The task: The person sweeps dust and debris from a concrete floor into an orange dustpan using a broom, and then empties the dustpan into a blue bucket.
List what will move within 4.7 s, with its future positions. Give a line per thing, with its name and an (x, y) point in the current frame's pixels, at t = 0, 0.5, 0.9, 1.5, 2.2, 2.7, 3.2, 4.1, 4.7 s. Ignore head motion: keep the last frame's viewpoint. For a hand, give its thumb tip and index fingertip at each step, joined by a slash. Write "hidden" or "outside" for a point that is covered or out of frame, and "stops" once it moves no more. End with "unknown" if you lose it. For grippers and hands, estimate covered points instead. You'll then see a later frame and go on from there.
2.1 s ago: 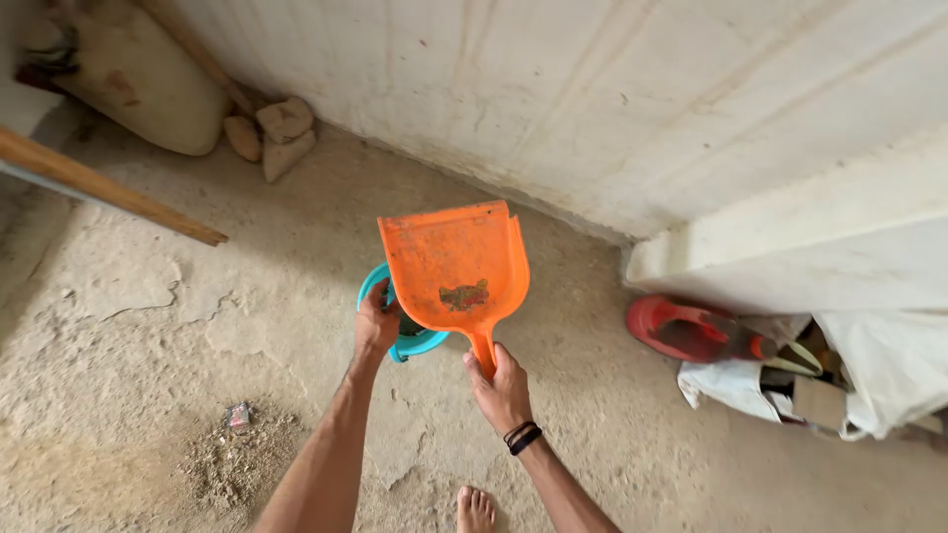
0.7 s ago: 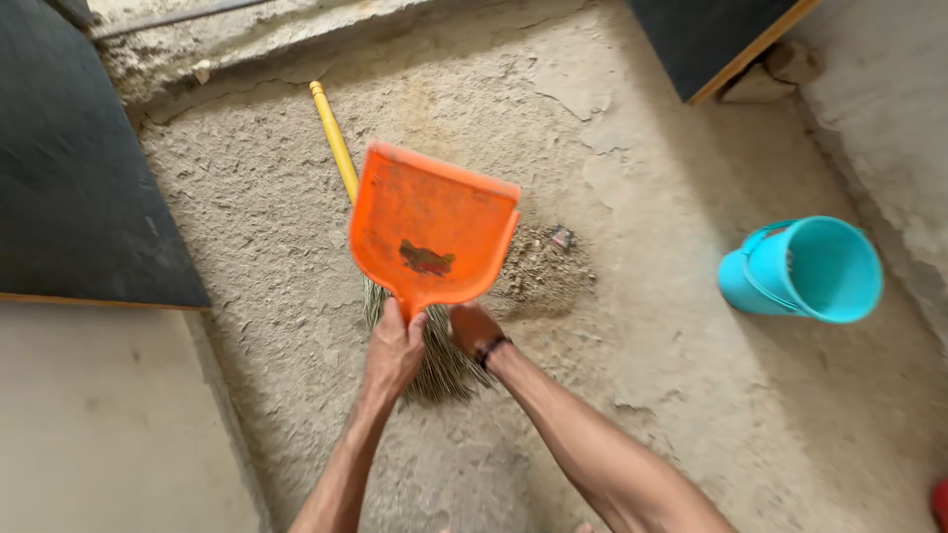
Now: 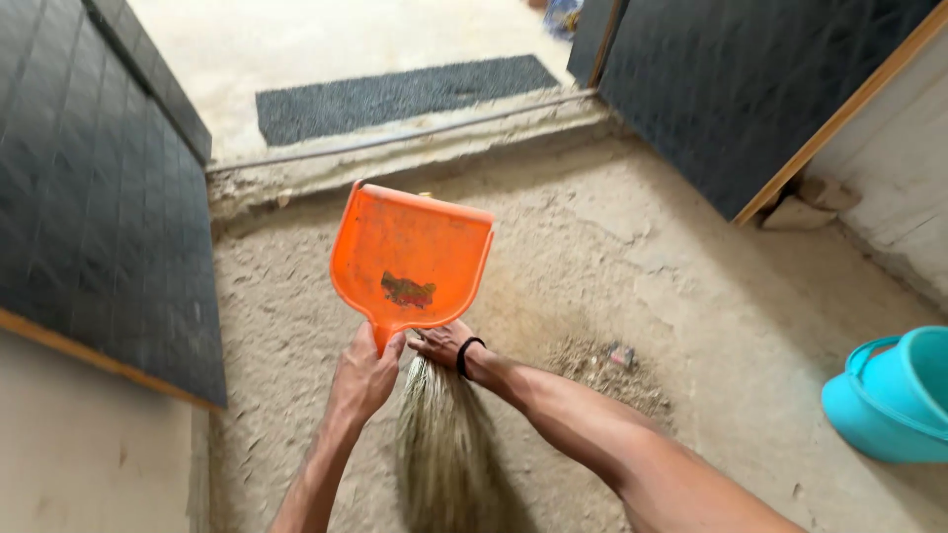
orange plastic dustpan: (410, 259) (490, 257) (515, 356) (478, 424) (536, 407) (526, 409) (549, 368) (574, 328) (752, 298)
grass broom with yellow handle: (437, 378) (611, 300) (816, 408) (765, 452) (672, 462) (630, 470) (711, 435) (760, 471) (856, 527)
left hand: (398, 333)/(385, 327) (471, 326)/(452, 317) (489, 401)/(466, 386) (439, 469)/(407, 458) (513, 450)/(476, 438) (523, 444)/(488, 435) (520, 428)/(502, 407) (535, 394)/(516, 369) (683, 351)/(649, 329)
right hand: (423, 347)/(419, 342) (625, 325)/(633, 297) (777, 389)/(812, 367) (746, 445)/(781, 410) (661, 466)/(685, 433) (621, 488)/(644, 447) (702, 440)/(741, 400) (735, 470)/(766, 442) (791, 518)/(825, 488)

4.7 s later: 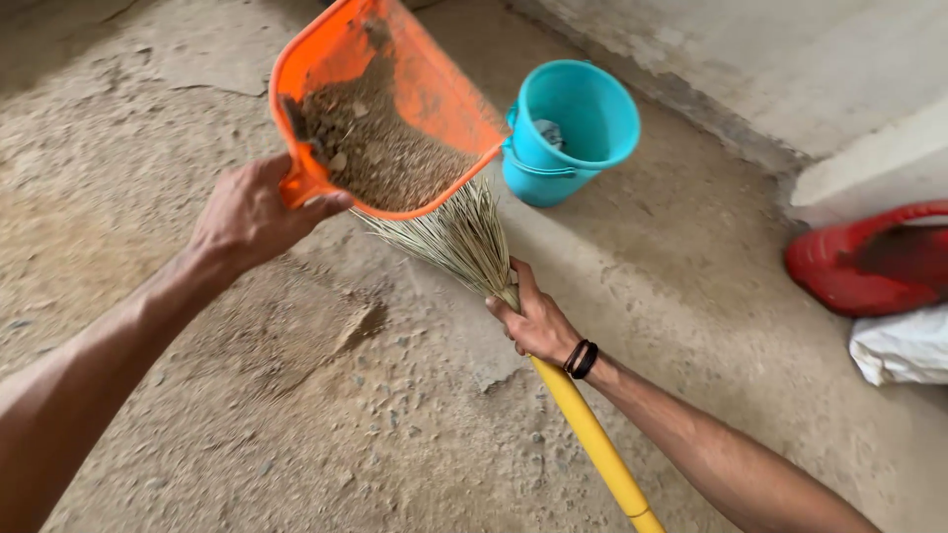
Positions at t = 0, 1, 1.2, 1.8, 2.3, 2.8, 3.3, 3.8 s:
orange plastic dustpan: (381, 111) (555, 58) (573, 68) (606, 81) (606, 81) outside (161, 250) (164, 345)
grass broom with yellow handle: (508, 301) (567, 282) (575, 279) (576, 274) (576, 274) (580, 284) (511, 259) (369, 220)
left hand: (342, 207)/(304, 198) (524, 110)/(494, 66) (532, 119)/(508, 77) (550, 105)/(544, 73) (531, 76)/(539, 64) (505, 73)/(456, 24) (65, 319)/(74, 352) (79, 389)/(72, 438)
right hand: (490, 302)/(507, 259) (554, 278)/(567, 247) (561, 279)/(570, 245) (561, 275)/(571, 245) (562, 275)/(571, 247) (563, 286)/(579, 248) (491, 268)/(506, 237) (355, 220)/(348, 174)

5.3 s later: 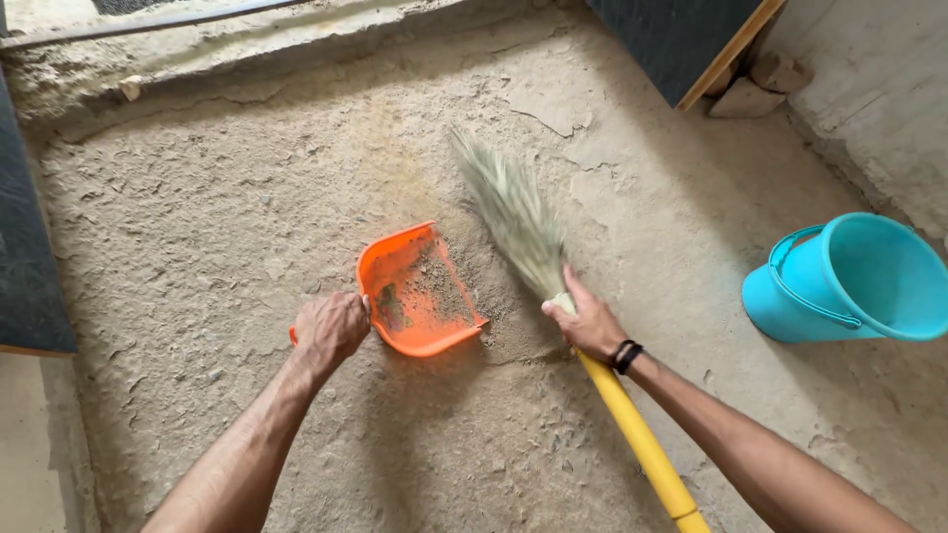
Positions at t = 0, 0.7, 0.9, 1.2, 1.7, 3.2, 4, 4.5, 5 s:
orange plastic dustpan: (416, 290) (392, 295) (398, 296) (388, 301) (430, 330) (487, 287) (762, 227) (925, 240) outside
grass broom with yellow handle: (561, 305) (588, 296) (542, 323) (513, 348) (676, 386) (689, 396) (758, 451) (828, 477) (856, 453)
left hand: (366, 298)/(349, 324) (335, 302)/(319, 333) (336, 308)/(323, 336) (339, 306)/(320, 335) (375, 330)/(352, 354) (426, 321)/(417, 338) (678, 237)/(640, 249) (855, 215)/(860, 206) (893, 240)/(886, 222)
right hand: (545, 303)/(571, 256) (572, 295)/(599, 254) (531, 325)/(553, 285) (505, 347)/(508, 308) (660, 384)/(687, 337) (686, 384)/(674, 355) (731, 442)/(762, 381) (809, 474)/(836, 421) (838, 452)/(865, 404)

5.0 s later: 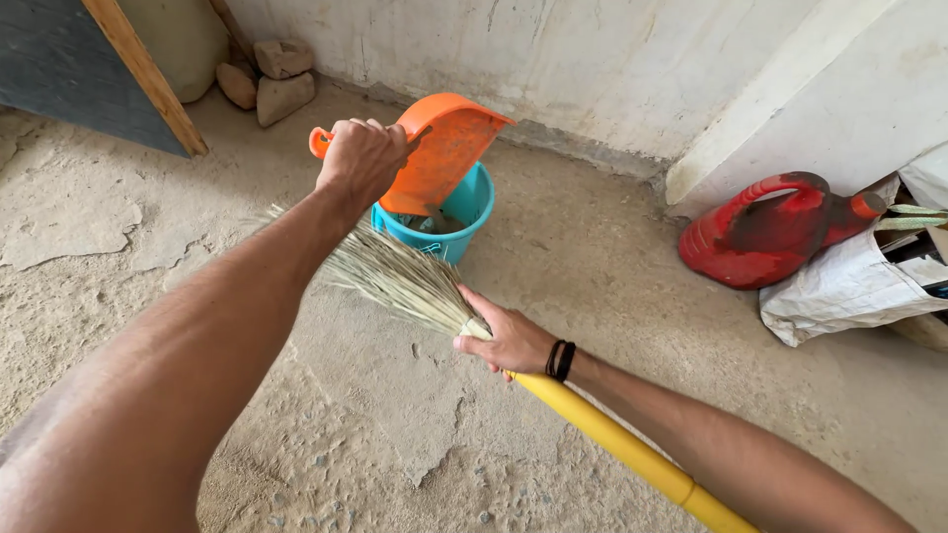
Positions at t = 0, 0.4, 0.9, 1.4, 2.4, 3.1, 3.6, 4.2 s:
orange plastic dustpan: (438, 151) (446, 152) (212, 205) outside outside outside outside outside
grass broom with yellow handle: (474, 329) (468, 322) (425, 334) (199, 339) (161, 314) (202, 326) (271, 384) (253, 423)
left hand: (393, 152)/(375, 144) (386, 144)/(378, 122) (128, 255)/(126, 282) outside outside outside outside outside
right hand: (456, 346)/(463, 283) (448, 338)/(455, 275) (405, 361)/(407, 282) (175, 367)/(150, 302) (171, 330)/(118, 320) (213, 346)/(143, 324) (293, 404)/(245, 368) (232, 448)/(208, 385)

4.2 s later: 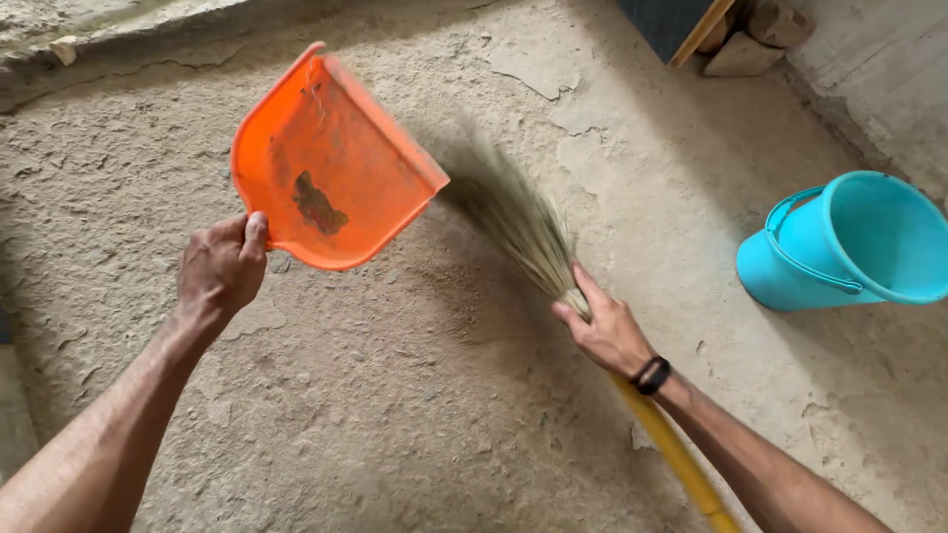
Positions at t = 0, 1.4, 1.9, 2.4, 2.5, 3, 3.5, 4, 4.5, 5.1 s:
orange plastic dustpan: (332, 163) (378, 204) (378, 195) (390, 189) (395, 224) (361, 225) (426, 286) (472, 290) (479, 283) (471, 291)
grass broom with yellow handle: (578, 301) (606, 397) (630, 428) (469, 378) (513, 370) (475, 319) (665, 270) (659, 276) (578, 347) (654, 381)
left hand: (255, 213)/(267, 237) (299, 235)/(303, 255) (303, 233)/(307, 251) (313, 226)/(311, 253) (315, 240)/(306, 271) (291, 244)/(286, 267) (358, 280)/(326, 304) (407, 281)/(384, 312) (422, 270)/(403, 300) (411, 285)/(391, 314)
right hand: (554, 304)/(570, 249) (613, 391)/(593, 387) (633, 422)/(621, 407) (463, 379)/(457, 373) (517, 376)/(515, 349) (480, 300)/(469, 310) (648, 270)/(665, 230) (640, 285)/(658, 234) (571, 351)/(574, 328) (644, 376)/(668, 343)

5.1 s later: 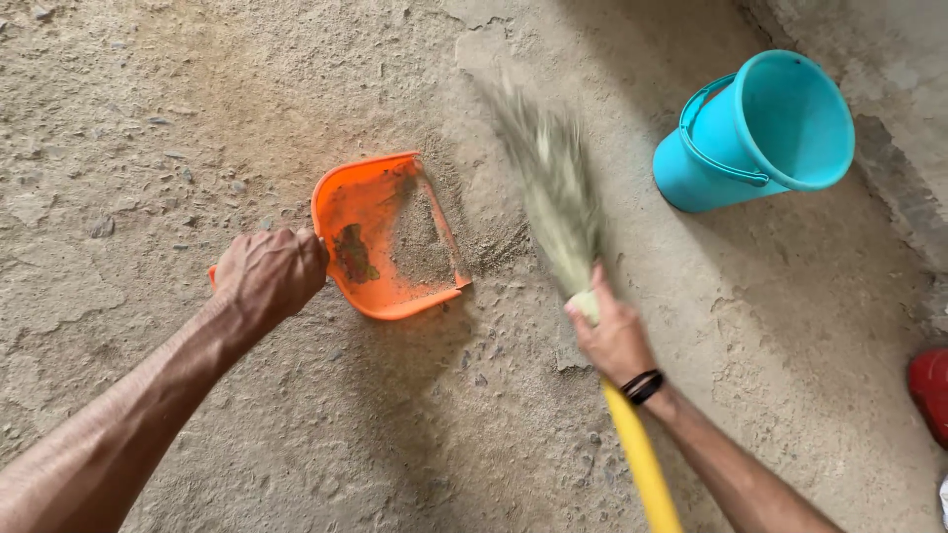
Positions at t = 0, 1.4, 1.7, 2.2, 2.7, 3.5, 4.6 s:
orange plastic dustpan: (385, 235) (370, 212) (388, 170) (402, 147) (631, 46) (807, 92) (738, 49)
grass broom with yellow handle: (585, 305) (548, 269) (597, 223) (584, 254) (629, 275) (697, 216) (697, 227)
left hand: (310, 238)/(291, 275) (297, 243)/(281, 269) (307, 212)/(297, 232) (326, 191)/(312, 216) (541, 76)/(505, 91) (766, 58)/(763, 41) (672, 11)/outside
right hand: (576, 302)/(596, 264) (549, 266)/(528, 263) (600, 212)/(585, 187) (589, 245)/(577, 244) (636, 266)/(611, 248) (689, 218)/(688, 183) (677, 234)/(690, 187)

